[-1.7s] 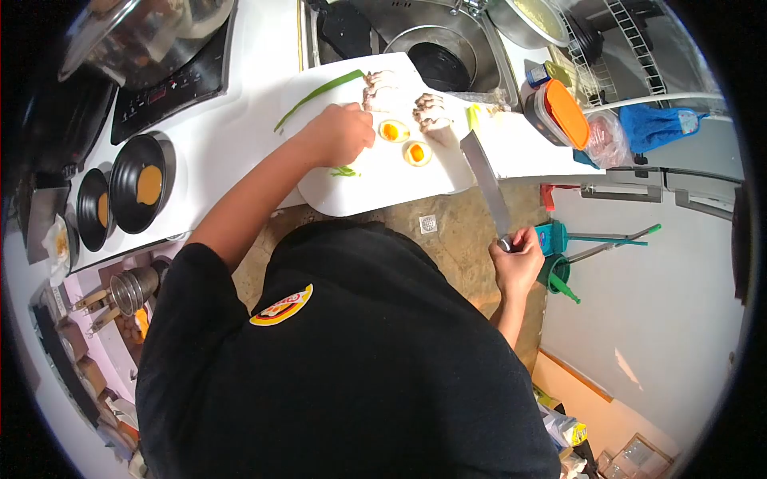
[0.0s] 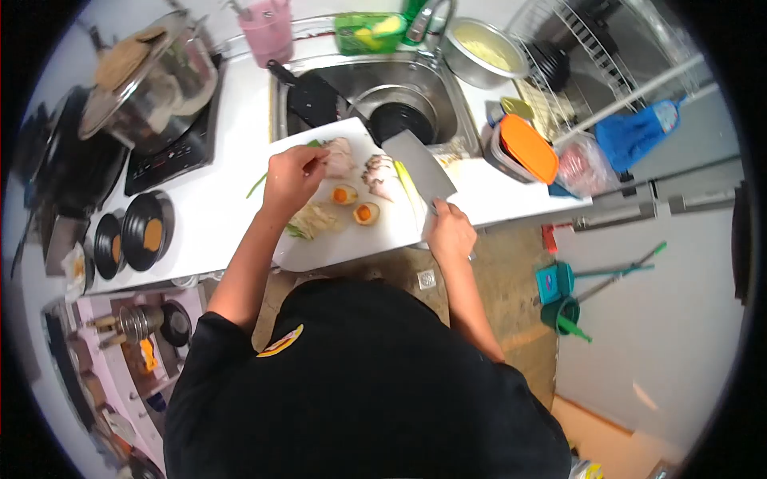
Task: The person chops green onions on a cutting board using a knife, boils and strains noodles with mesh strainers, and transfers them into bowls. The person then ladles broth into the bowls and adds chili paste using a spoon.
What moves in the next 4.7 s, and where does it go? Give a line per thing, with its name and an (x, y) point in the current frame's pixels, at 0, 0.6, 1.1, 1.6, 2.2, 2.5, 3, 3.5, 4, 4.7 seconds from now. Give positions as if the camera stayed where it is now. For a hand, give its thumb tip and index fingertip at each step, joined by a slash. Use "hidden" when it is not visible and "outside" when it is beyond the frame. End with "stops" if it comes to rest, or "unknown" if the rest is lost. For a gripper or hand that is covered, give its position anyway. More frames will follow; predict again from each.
steel cleaver: (427, 177) (408, 164) (343, 177) (343, 177) (343, 177) (343, 177) (343, 177) (343, 177) (343, 177) hidden
steel stockpot lid: (129, 74) (129, 74) (135, 76) (97, 86) (51, 124) (52, 116) (45, 126) (47, 124) (43, 130) (43, 130)
brown oven mitt: (122, 60) (122, 60) (124, 67) (87, 66) (43, 118) (49, 108) (44, 116) stops
left hand: (323, 161)/(329, 150) (379, 86)/(388, 78) (114, 66)/(122, 52) (75, 74)/(87, 51) unknown
right hand: (445, 221)/(442, 204) (422, 185)/(424, 182) (349, 197)/(352, 195) (284, 219)/(290, 221) (221, 268)/(222, 272) (188, 269)/(189, 272) (175, 262)/(176, 265) (193, 285)/(194, 287) (190, 268)/(193, 271) (205, 18)/(213, 16)

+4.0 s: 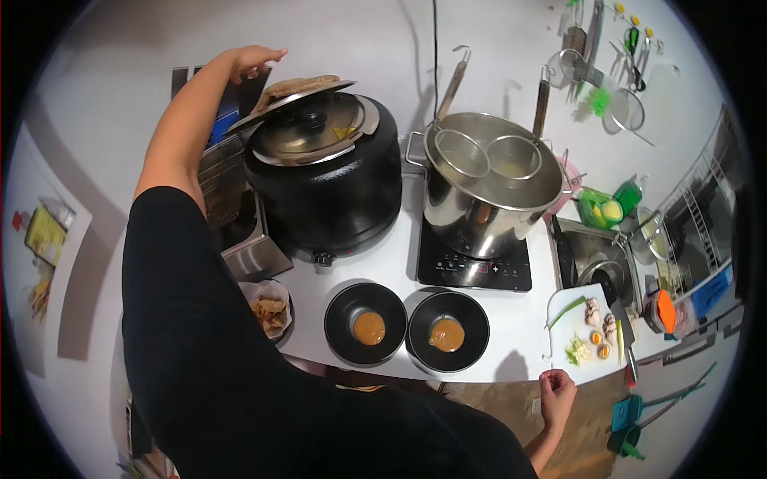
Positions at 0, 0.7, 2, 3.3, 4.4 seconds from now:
thin metal stirring utensil: hidden (576, 178) (463, 154) (450, 157) (450, 148)
left hand: (290, 53)/(278, 60) (586, 184)/(593, 162) (482, 42)/(473, 54) (480, 63)/(461, 69) (478, 62)/(459, 66)
right hand: (547, 377)/(548, 380) (606, 193)/(606, 192) (498, 139)/(493, 138) (483, 150)/(481, 149) (487, 144)/(485, 142)

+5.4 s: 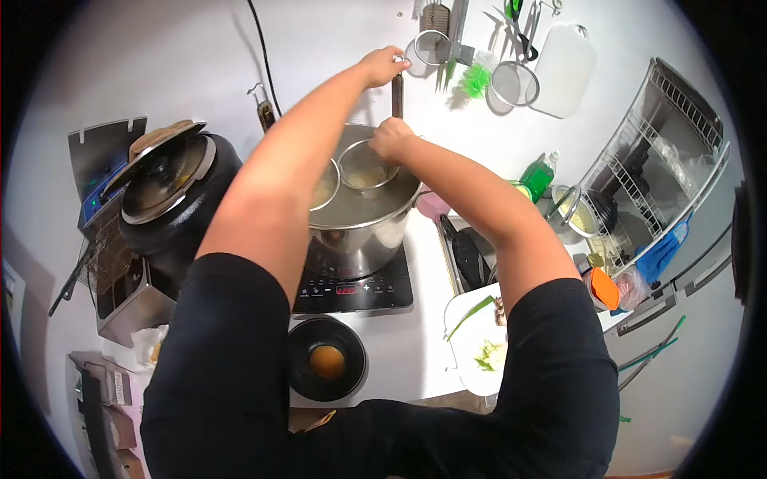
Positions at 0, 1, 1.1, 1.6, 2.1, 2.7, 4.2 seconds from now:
mesh noodle strainer with wooden handle: (321, 183) (321, 183) (321, 183) (321, 183) (321, 183) (321, 183) (304, 183)
thin metal stirring utensil: (374, 160) (381, 160) (375, 170) (375, 161) (385, 143) (372, 168) (319, 175)
left hand: (415, 65)/(402, 53) (423, 78)/(409, 70) (423, 77)/(409, 72) (422, 80)/(407, 75) (435, 84)/(418, 80) (428, 81)/(412, 77) (284, 83)/(264, 95)
right hand: (388, 150)/(388, 149) (388, 149)/(388, 146) (387, 155)/(388, 152) (385, 149)/(385, 147) (414, 140)/(414, 139) (385, 155)/(385, 153) (319, 161)/(322, 161)

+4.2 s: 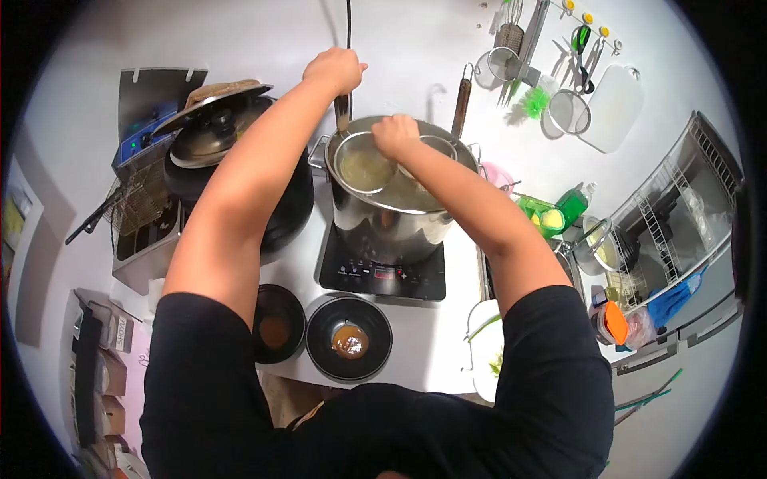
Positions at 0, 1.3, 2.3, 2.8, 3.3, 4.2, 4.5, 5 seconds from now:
mesh noodle strainer with wooden handle: (366, 163) (367, 162) (370, 162) (368, 168) (378, 184) (370, 156) (369, 154) (385, 113)
mesh noodle strainer with wooden handle: (434, 153) (434, 153) (434, 153) (437, 161) (440, 186) (453, 171) (454, 173) (465, 124)
thin metal stirring utensil: (382, 158) (442, 158) hidden hidden (518, 203) (518, 203) (518, 203) hidden
left hand: (370, 64)/(346, 71) (374, 56)/(353, 67) (374, 63)/(367, 74) (364, 62)/(340, 74) (425, 117)/(397, 128) (359, 234)/(337, 250) (364, 213)/(349, 232) (356, 72)/(357, 99)
right hand: (385, 145)/(386, 146) (444, 139)/(442, 135) (460, 102)/(478, 102) (468, 100)/(483, 114) (474, 109)/(475, 137) (499, 244)/(497, 267) (497, 226)/(496, 249) (525, 143)/(517, 160)

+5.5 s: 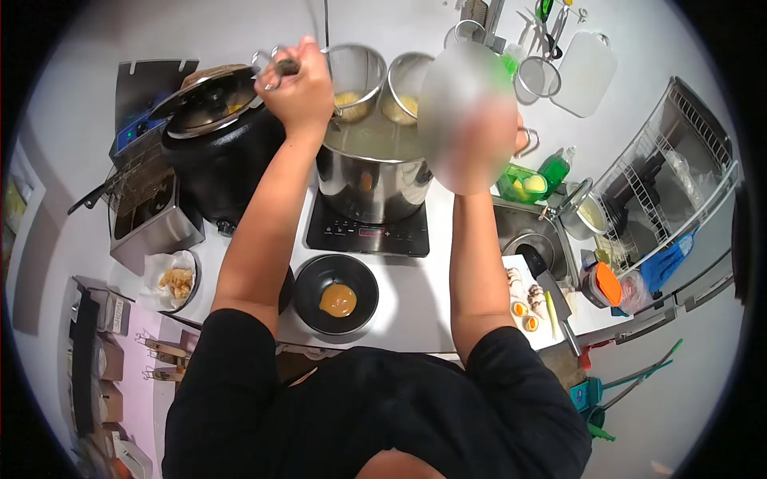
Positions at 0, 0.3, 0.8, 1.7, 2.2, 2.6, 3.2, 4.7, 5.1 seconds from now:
mesh noodle strainer with wooden handle: (354, 81) (355, 86) (356, 112) (357, 113) (356, 88) (356, 82) (356, 105) (335, 87) (321, 87)
mesh noodle strainer with wooden handle: (409, 87) (413, 89) (419, 118) (412, 116) (420, 90) (425, 89) (418, 120) (436, 93) (420, 98)
left hand: (320, 42)/(323, 66) (315, 57)/(315, 84) (342, 183)/(343, 197) (346, 182)/(346, 200) (332, 70)/(327, 98) (319, 55)/(319, 83) (324, 48)/(325, 71) (310, 147)/(309, 174) (289, 94)/(286, 127)
right hand: (488, 90)/(487, 106) (479, 103)/(472, 121) (454, 195)/(460, 209) (451, 197)/(460, 213) (484, 103)/(481, 117) (487, 111)/(485, 123) (461, 23)/(461, 31) (487, 164)/(493, 185) (497, 131)/(503, 149)

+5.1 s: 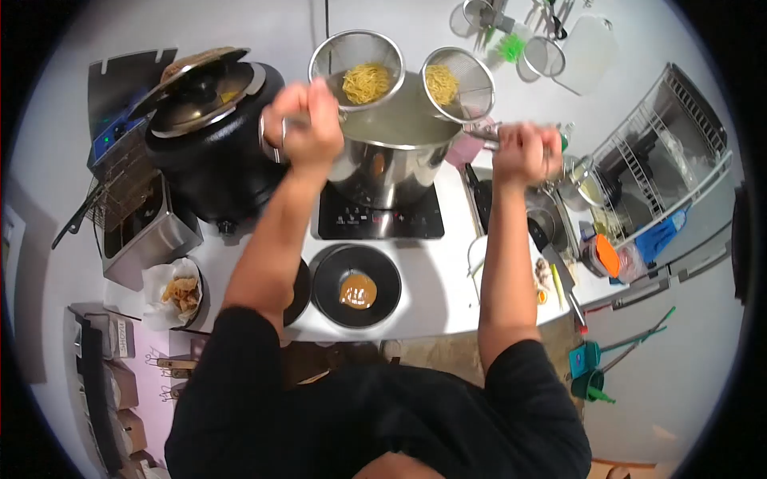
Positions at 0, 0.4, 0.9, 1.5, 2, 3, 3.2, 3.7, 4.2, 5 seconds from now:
mesh noodle strainer with wooden handle: (357, 72) (349, 98) (267, 341) (232, 328) (243, 259) (189, 429) (165, 360) (242, 291) (211, 284) outside
mesh noodle strainer with wooden handle: (457, 85) (472, 93) (417, 222) (381, 244) (380, 209) (249, 361) (332, 299) (344, 214) (354, 202) (163, 379)
left hand: (318, 79)/(314, 118) (269, 48)/(261, 82) (281, 411)/(279, 427) (277, 386)/(262, 390) (288, 364)/(281, 358) (223, 454)/(216, 462) (262, 435)/(248, 438) (276, 393)/(267, 388) (260, 384)/(253, 379) outside
right hand: (538, 126)/(543, 145) (566, 113)/(569, 134) (476, 387)/(488, 396) (374, 388)/(374, 389) (363, 366)/(369, 362) unknown

